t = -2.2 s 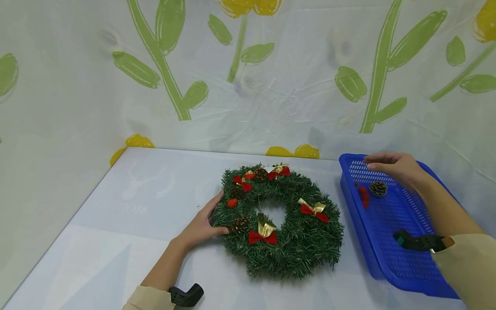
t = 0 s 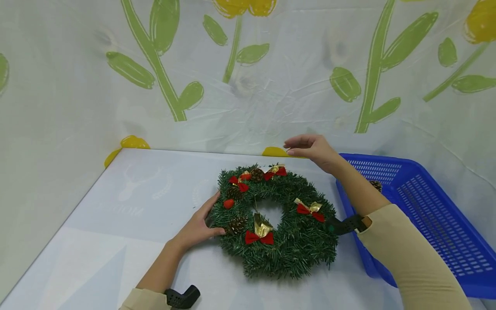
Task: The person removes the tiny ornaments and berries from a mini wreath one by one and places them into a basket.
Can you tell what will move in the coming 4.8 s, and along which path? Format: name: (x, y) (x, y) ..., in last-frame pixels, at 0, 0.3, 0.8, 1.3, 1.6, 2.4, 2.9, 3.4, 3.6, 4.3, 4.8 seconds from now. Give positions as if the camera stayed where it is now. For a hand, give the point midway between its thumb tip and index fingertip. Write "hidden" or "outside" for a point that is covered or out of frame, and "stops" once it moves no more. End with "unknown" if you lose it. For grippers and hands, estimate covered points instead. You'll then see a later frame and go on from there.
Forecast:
brown pine cone: (257, 175) (257, 175) (257, 175) (257, 175) (257, 173) (258, 174) (260, 170) (262, 164) (263, 163) (277, 154) (291, 145)
right hand: (286, 148) (273, 151) (258, 155) (253, 164) (255, 170) (254, 176) (256, 171) (261, 164) (262, 163) (279, 154) (293, 145)

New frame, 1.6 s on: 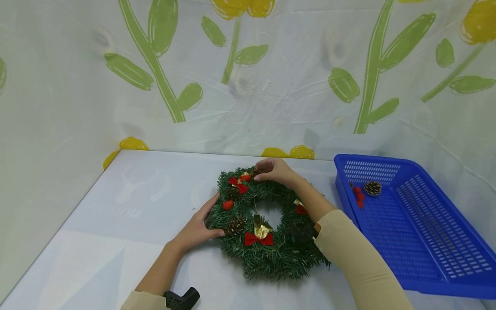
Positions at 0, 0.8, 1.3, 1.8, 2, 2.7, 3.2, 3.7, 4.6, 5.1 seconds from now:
brown pine cone: (257, 174) (258, 175) (259, 171) (261, 165) (262, 164) (277, 155) (290, 146) (304, 141) (333, 138) (350, 144)
right hand: (254, 171) (253, 176) (255, 172) (260, 165) (261, 164) (279, 154) (292, 146) (306, 142) (335, 139) (351, 146)

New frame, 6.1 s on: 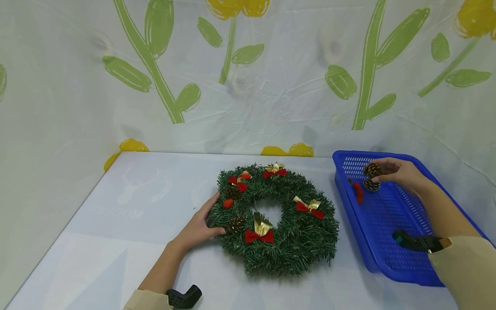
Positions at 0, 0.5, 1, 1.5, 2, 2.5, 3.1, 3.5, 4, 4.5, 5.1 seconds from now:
brown pine cone: (372, 171) (381, 185) (378, 193) (376, 198) stops
right hand: (370, 172) (382, 186) (379, 197) (375, 200) (375, 197) (378, 195) (379, 183) (378, 177) (379, 172) (370, 168) (351, 168)

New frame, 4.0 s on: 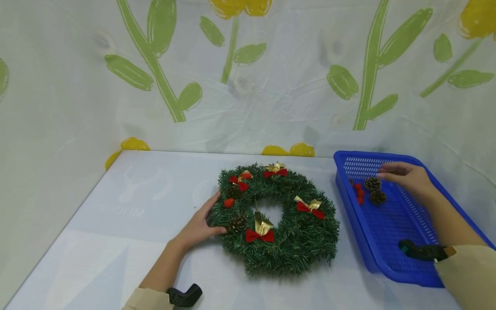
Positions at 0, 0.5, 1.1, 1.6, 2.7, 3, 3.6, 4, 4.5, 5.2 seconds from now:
right hand: (381, 173) (371, 169) (352, 168) (335, 168) (293, 159) (284, 156) (264, 156) (253, 161) (245, 170) (243, 177)

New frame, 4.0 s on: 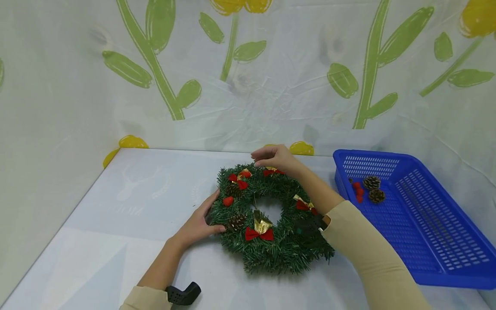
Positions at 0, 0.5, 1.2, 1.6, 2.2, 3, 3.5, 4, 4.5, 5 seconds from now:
small red berry: (246, 174) (246, 174) (244, 174) (245, 174) (253, 166) (267, 161) (283, 159) (304, 156) (330, 157) (351, 163)
right hand: (253, 160) (244, 169) (242, 176) (243, 175) (252, 166) (265, 162) (281, 159) (304, 156) (330, 158) (351, 165)

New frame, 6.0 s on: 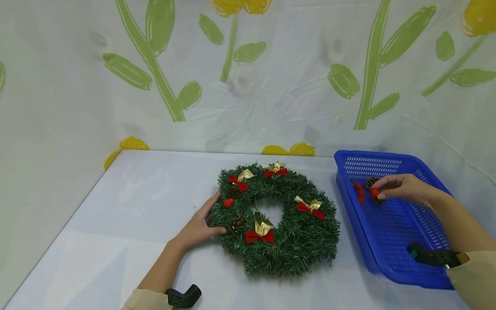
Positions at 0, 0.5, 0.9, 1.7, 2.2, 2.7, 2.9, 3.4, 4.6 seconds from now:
small red berry: (375, 193) (373, 202) (372, 206) (366, 209) (366, 209) (371, 216) stops
right hand: (377, 195) (372, 205) (372, 208) (365, 210) (366, 208) (367, 201) (368, 198) (366, 190) (356, 191)

